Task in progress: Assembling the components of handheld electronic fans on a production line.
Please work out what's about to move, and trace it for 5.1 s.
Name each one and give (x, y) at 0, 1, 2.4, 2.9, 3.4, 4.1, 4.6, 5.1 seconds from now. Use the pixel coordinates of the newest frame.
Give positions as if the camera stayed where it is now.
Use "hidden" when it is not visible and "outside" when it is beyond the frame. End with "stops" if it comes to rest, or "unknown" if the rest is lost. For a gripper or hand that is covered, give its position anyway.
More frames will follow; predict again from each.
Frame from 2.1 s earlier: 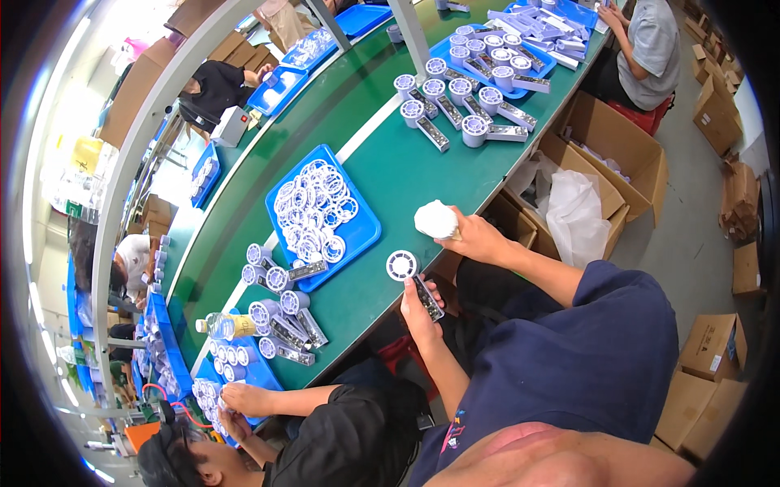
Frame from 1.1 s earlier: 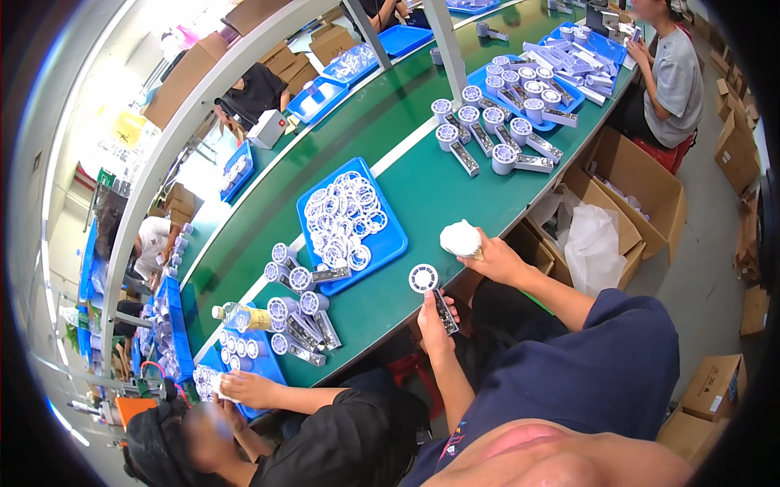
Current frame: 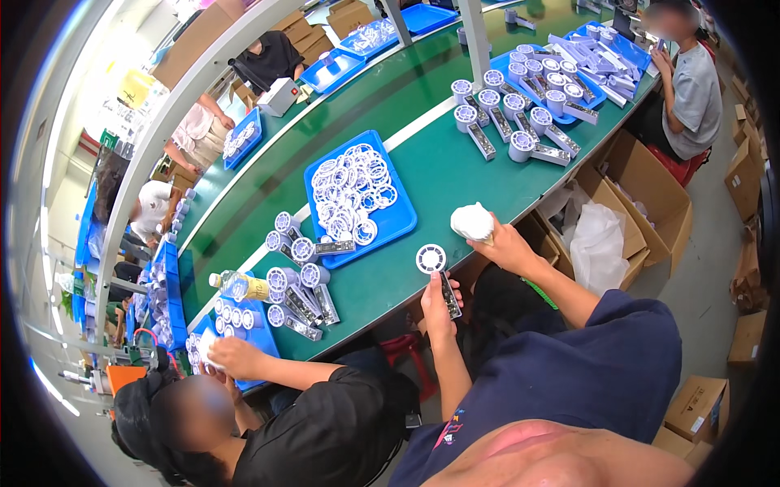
mallet with white cloth-wrapped head: (474, 224) (475, 225) hidden (475, 225) (475, 225) (462, 188) stops

